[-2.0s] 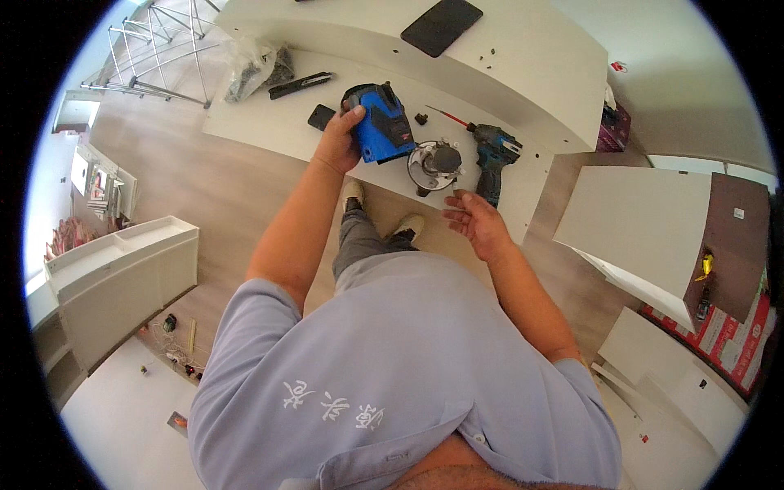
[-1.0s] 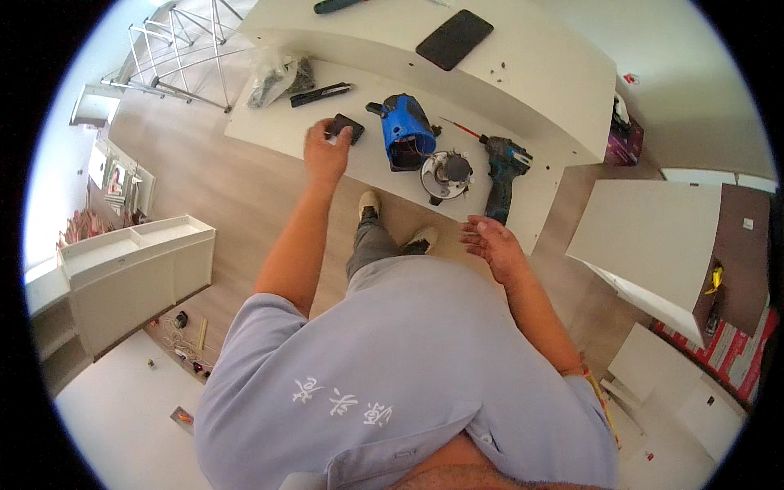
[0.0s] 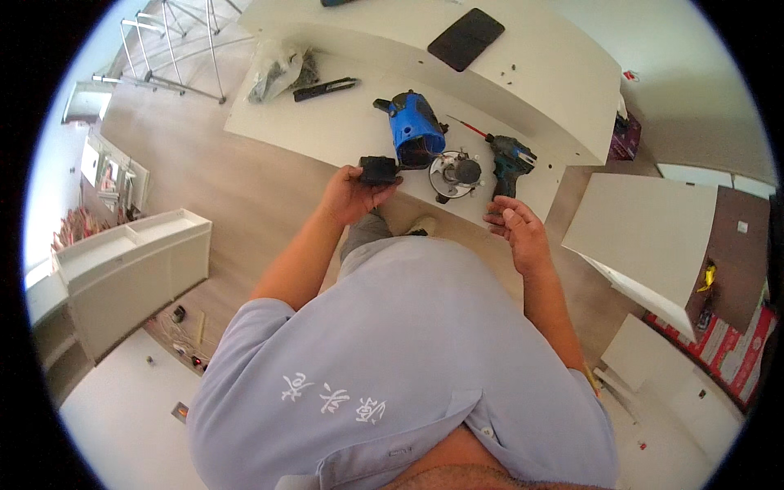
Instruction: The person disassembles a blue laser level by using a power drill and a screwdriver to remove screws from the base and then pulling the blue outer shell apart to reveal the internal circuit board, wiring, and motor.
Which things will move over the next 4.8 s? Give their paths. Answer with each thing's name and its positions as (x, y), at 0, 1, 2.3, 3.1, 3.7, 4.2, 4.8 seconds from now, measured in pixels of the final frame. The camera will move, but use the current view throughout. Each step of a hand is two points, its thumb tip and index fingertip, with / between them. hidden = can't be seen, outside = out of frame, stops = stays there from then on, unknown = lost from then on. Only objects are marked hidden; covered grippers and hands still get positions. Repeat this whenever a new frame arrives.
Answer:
black battery pack: (379, 170) (390, 172) (388, 156) (397, 157) (399, 156) (400, 155) (392, 155)
left hand: (362, 170)/(389, 165) (389, 157)/(401, 153) (383, 142)/(395, 136) (400, 145)/(405, 139) (400, 145)/(402, 140) (406, 143)/(407, 137) (417, 148)/(403, 135)
right hand: (507, 210)/(496, 202) (402, 119)/(436, 93) (421, 120)/(439, 87) (432, 113)/(426, 95) (433, 116)/(429, 93) (438, 115)/(429, 96) (428, 127)/(431, 92)

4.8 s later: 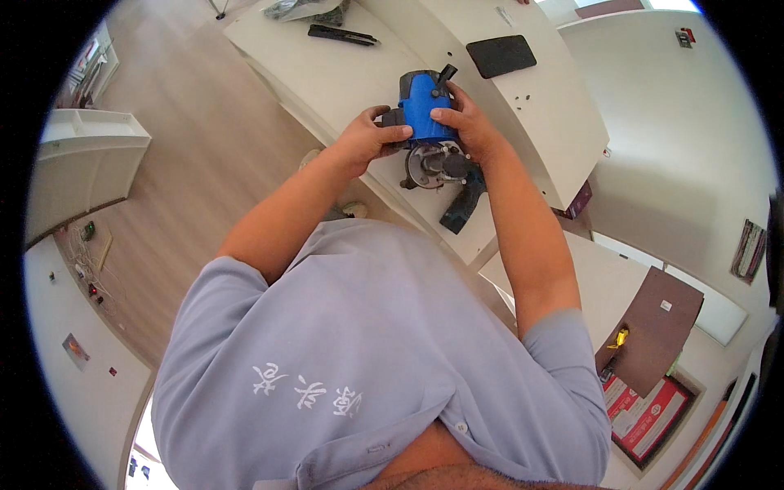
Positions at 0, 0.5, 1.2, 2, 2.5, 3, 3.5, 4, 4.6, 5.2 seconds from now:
black battery pack: (392, 122) (387, 123) (390, 131) (384, 137) (390, 137) stops
small black switch knob: hidden hidden hidden (433, 121) (433, 121) (433, 121) (430, 122) (440, 121) (429, 265) (453, 200)
left hand: (409, 128)/(394, 113) (408, 130)/(390, 114) (413, 127)/(400, 114) (376, 113)/(385, 117) (372, 120)/(369, 121) (360, 128)/(361, 121) (359, 129)/(360, 127) (360, 124)/(360, 125) (333, 169)/(333, 166) (383, 171)/(376, 177)
right hand: (433, 113)/(441, 86) (419, 121)/(442, 81) (415, 122)/(437, 81) (441, 225)/(436, 216) (438, 197)/(440, 187) (443, 185)/(440, 178) (439, 138)/(435, 132) (448, 134)/(448, 131) (425, 278)/(426, 271) (448, 203)/(445, 194)

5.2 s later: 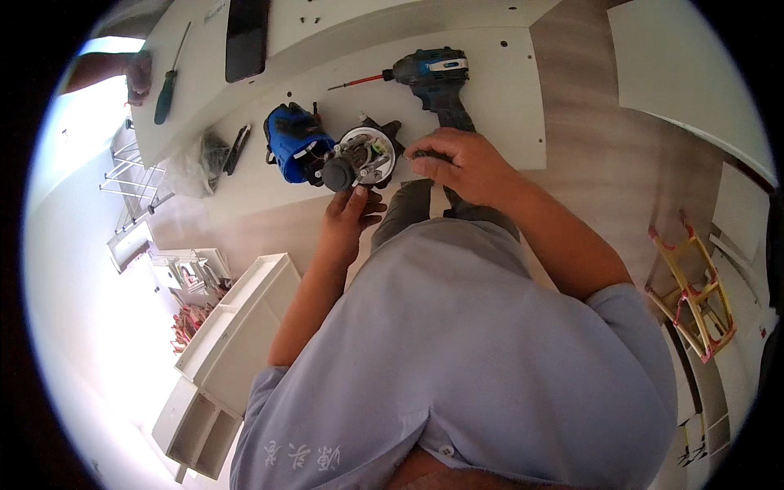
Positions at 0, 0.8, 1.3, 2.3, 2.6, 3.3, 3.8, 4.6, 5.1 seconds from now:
small black switch knob: (423, 154) (391, 130) (393, 134) (393, 131) (393, 132) (392, 132) (401, 135) hidden hidden
left hand: (360, 187)/(370, 187) (374, 184)/(375, 178) (374, 183)/(375, 176) (376, 185)/(381, 180) (377, 185)/(381, 181) (381, 184)/(383, 181) (389, 185)/(389, 186) (340, 203)/(337, 204) (287, 171)/(282, 173)
right hand: (415, 168)/(414, 153) (397, 133)/(401, 132) (403, 138)/(400, 126) (405, 136)/(399, 126) (405, 137)/(404, 130) (401, 136)/(411, 137) (408, 133)/(425, 140) (445, 120)/(450, 111) (397, 147)/(391, 132)

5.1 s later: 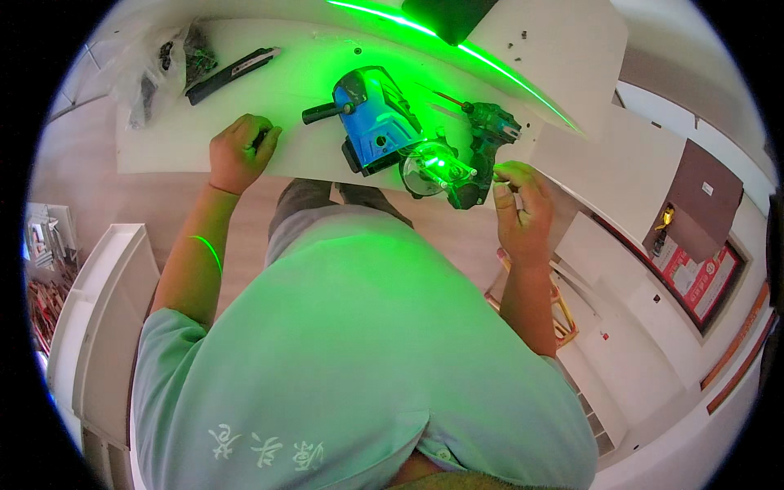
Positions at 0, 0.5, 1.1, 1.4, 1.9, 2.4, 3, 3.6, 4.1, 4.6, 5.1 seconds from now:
left hand: (275, 130)/(266, 130) (276, 129)/(267, 131) (275, 128)/(266, 128) (283, 111)/(277, 103) (345, 84)/(350, 74) (347, 80)/(349, 69) (353, 59)/(355, 60) (368, 60)/(367, 70) (367, 57)/(369, 59) (315, 37)/(324, 43) (284, 67)/(286, 63)
right hand: (498, 187)/(499, 174) (445, 240)/(458, 206) (430, 233)/(454, 192) (439, 245)/(449, 215) (428, 234)/(429, 217) (429, 234)/(433, 219) (431, 237)/(436, 221) (429, 236)/(433, 223) (429, 235)/(434, 221) (443, 235)/(447, 220) (455, 208)/(473, 170)

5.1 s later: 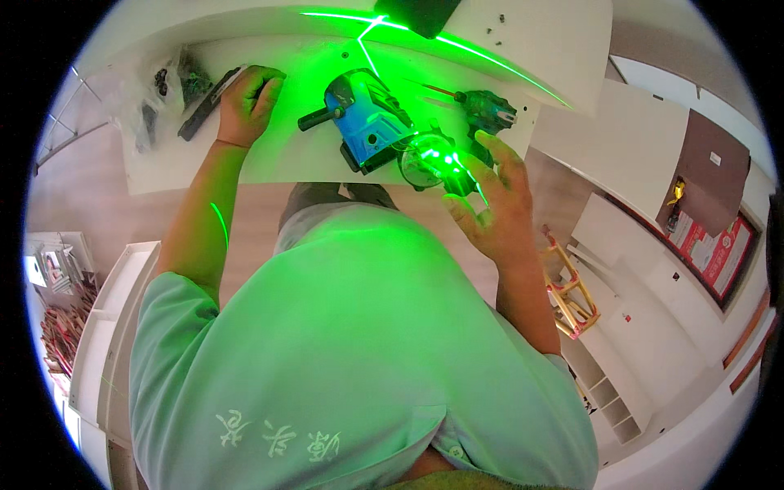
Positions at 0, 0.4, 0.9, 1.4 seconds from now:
right hand: (453, 196)/(467, 157) (442, 192)/(454, 155) stops

